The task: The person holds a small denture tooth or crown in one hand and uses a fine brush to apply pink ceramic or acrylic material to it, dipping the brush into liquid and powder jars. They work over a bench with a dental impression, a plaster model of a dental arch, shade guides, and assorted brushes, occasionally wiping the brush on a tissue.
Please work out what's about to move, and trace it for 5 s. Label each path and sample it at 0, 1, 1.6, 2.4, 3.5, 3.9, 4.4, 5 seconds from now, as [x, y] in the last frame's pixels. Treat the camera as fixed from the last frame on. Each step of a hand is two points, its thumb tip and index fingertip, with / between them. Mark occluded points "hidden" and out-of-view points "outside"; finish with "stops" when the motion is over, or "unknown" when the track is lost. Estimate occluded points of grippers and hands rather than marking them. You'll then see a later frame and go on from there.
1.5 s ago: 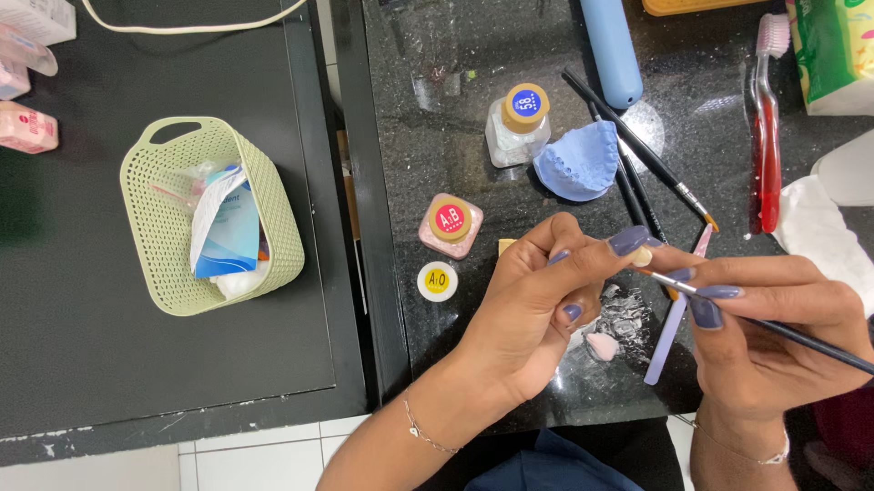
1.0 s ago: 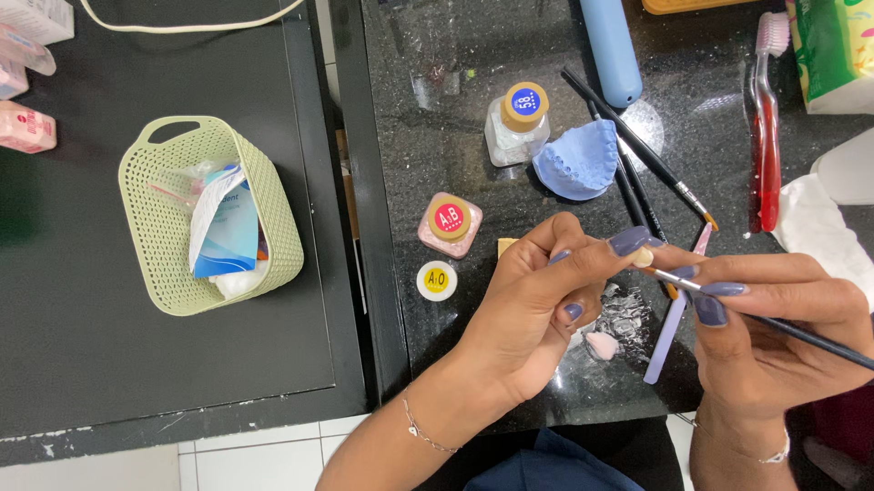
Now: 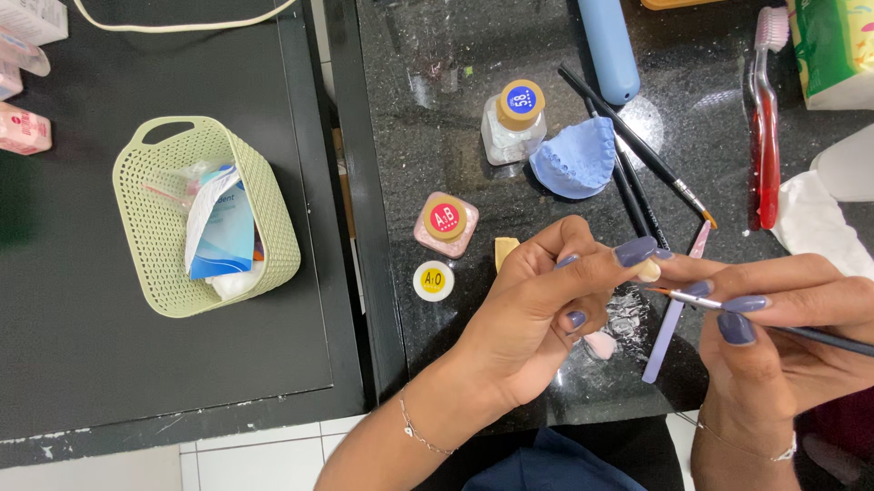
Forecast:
small ivory dental crown: [649, 271] [649, 272] [642, 269] [634, 273] stops
fine-tipped black brush: [778, 325] [779, 333] [772, 358] [753, 376] [735, 380] [736, 384] [742, 378] [751, 376]
left hand: [608, 262]/[559, 271] [612, 257]/[564, 269] [608, 259]/[561, 268] [604, 271]/[548, 279] [602, 263]/[542, 279] [600, 265]/[547, 279] stops
right hand: [736, 312]/[746, 325] [728, 310]/[748, 322] [723, 328]/[753, 316] [684, 323]/[721, 318] [670, 318]/[687, 315] [674, 319]/[685, 320] [689, 326]/[693, 314] [686, 325]/[694, 313]

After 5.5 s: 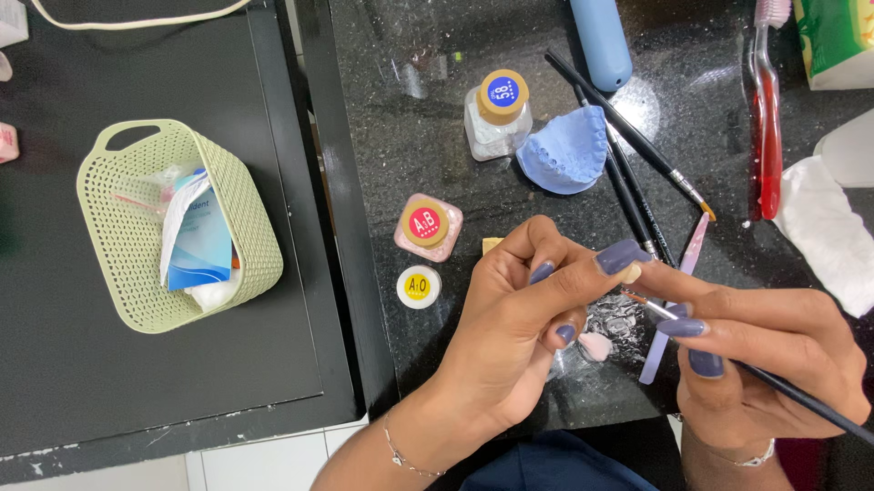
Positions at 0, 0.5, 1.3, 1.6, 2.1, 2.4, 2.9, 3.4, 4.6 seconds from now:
right hand: [698, 329]/[700, 315] [710, 315]/[704, 299] [712, 316]/[707, 311] [713, 315]/[707, 307] [716, 317]/[709, 308] [718, 316]/[708, 309] [724, 312]/[709, 309] [723, 314]/[712, 310] [712, 332]/[714, 329]

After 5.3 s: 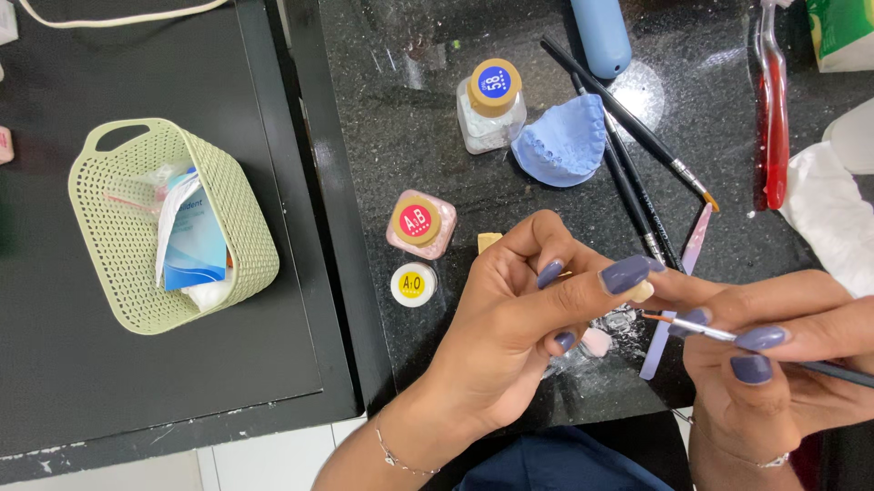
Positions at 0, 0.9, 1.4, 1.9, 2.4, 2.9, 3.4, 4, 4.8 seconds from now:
small ivory dental crown: [642, 291] [654, 302] [650, 294] [578, 251] [529, 216] [508, 167] [553, 239] [535, 146] [550, 211]
fine-tipped black brush: [785, 356] [792, 347] [786, 339] outside [837, 162] [720, 178] [690, 160] [705, 140] [780, 118]
left hand: [609, 279]/[547, 273] [624, 284]/[550, 289] [615, 279]/[553, 277] [559, 244]/[497, 259] [513, 212]/[468, 230] [490, 171]/[445, 182] [545, 231]/[473, 217] [515, 146]/[473, 161] [542, 207]/[481, 190]
right hand: [754, 339]/[764, 336] [772, 334]/[757, 331] [763, 325]/[755, 323] [810, 285]/[814, 272] [612, 80]/[639, 64] [575, 111]/[593, 98] [562, 101]/[575, 91] [574, 87]/[581, 76] [673, 14]/outside

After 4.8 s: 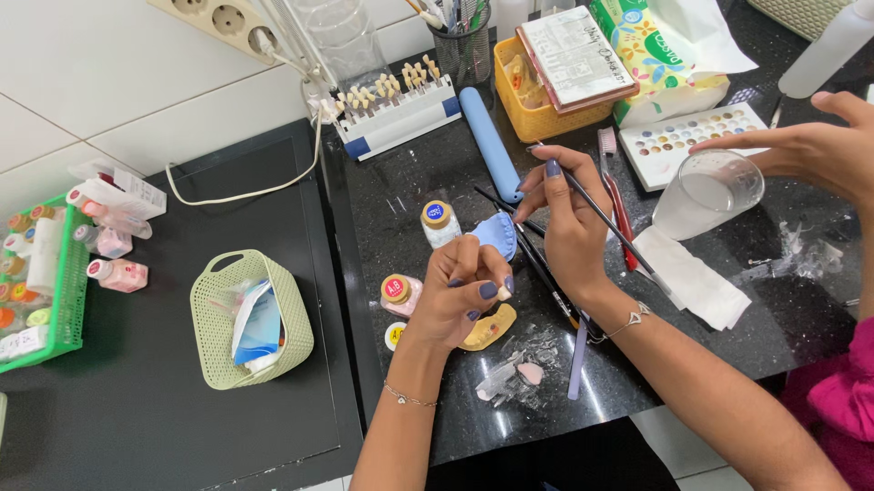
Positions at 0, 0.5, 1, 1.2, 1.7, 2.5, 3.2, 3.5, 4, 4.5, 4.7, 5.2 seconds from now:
small ivory dental crown: [503, 292] [501, 276] [501, 280] [506, 276] [501, 261] hidden hidden hidden hidden hidden hidden hidden
fine-tipped black brush: [604, 218] [553, 242] [548, 268] stops
red toothbrush with pink bristles: [616, 199] [616, 199] [616, 199] [612, 189] [620, 247] [555, 364] [545, 359] [576, 362] [568, 358] [548, 352] [559, 353] [548, 360]
left hand: [492, 288]/[455, 282] [492, 275]/[453, 271] [491, 276]/[451, 273] [497, 272]/[455, 271] [489, 260]/[452, 263] [527, 255]/[487, 260] [539, 268]/[502, 264] [538, 265]/[504, 261] [537, 260]/[503, 258] [536, 254]/[500, 253] [534, 252]/[499, 252] [544, 266]/[507, 261]
right hand: [552, 169]/[536, 153] [531, 201]/[502, 181] [571, 178]/[546, 150] [600, 200]/[595, 167] [638, 262]/[621, 234] [560, 376]/[541, 329] [562, 375]/[532, 328] [595, 384]/[565, 341] [585, 379]/[558, 332] [570, 367]/[531, 317] [580, 371]/[547, 324] [570, 382]/[534, 328]

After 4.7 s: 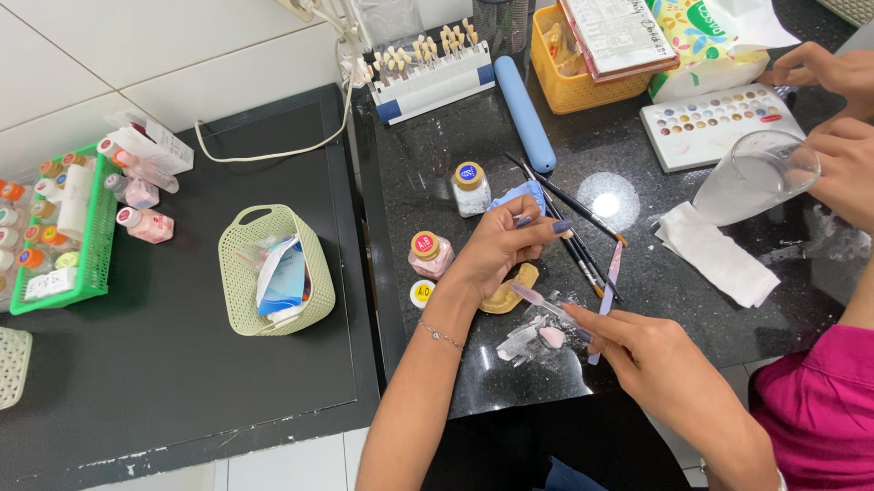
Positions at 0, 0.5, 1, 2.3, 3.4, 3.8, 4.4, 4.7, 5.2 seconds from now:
red toothbrush with pink bristles: [578, 325] [567, 330] [565, 329] [568, 311] [563, 305] [576, 295] [568, 315] [565, 311] [556, 312]
left hand: [556, 229]/[521, 227] [566, 241]/[529, 236] [563, 236]/[535, 234] [560, 214]/[530, 213] [551, 207]/[521, 206] [545, 206]/[514, 206] [547, 205]/[513, 207] [552, 210]/[515, 209] [557, 218]/[523, 210]
right hand: [595, 347]/[565, 299] [585, 356]/[552, 303] [568, 338]/[545, 297] [574, 330]/[560, 290] [571, 320]/[552, 274] [580, 308]/[561, 267] [580, 346]/[547, 289] [577, 339]/[550, 288] [566, 332]/[540, 278]

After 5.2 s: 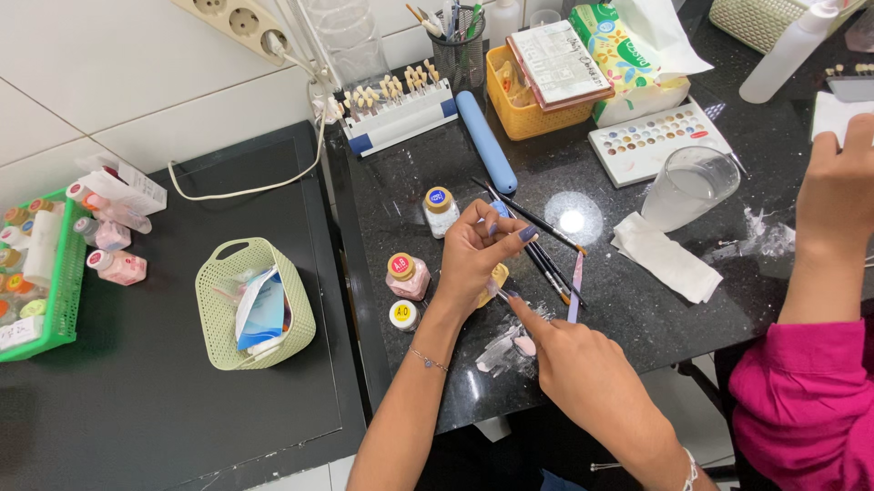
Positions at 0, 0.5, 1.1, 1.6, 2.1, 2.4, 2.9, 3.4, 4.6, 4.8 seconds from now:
fine-tipped black brush: [539, 251] [539, 251] [539, 251] [539, 251] [539, 251] [533, 230] [537, 221] [564, 194] [788, 196] [764, 176]
red toothbrush with pink bristles: [531, 325] [531, 326] [597, 249] [578, 210] stops
left hand: [525, 236]/[493, 231] [522, 238]/[491, 233] [499, 225]/[465, 229] [520, 237]/[486, 234] [518, 239]/[486, 236] [509, 233]/[475, 234] [502, 231]/[467, 232] [500, 229]/[468, 231] [474, 316]/[443, 335] [456, 328]/[428, 350]
right hand: [542, 344]/[514, 294] [539, 338]/[513, 293] [611, 273]/[595, 241] [569, 202]/[573, 188] [525, 252]/[514, 225] [530, 247]/[525, 220] [537, 232]/[534, 212] [561, 199]/[544, 191] [758, 180]/[757, 178] [726, 187]/[731, 183]

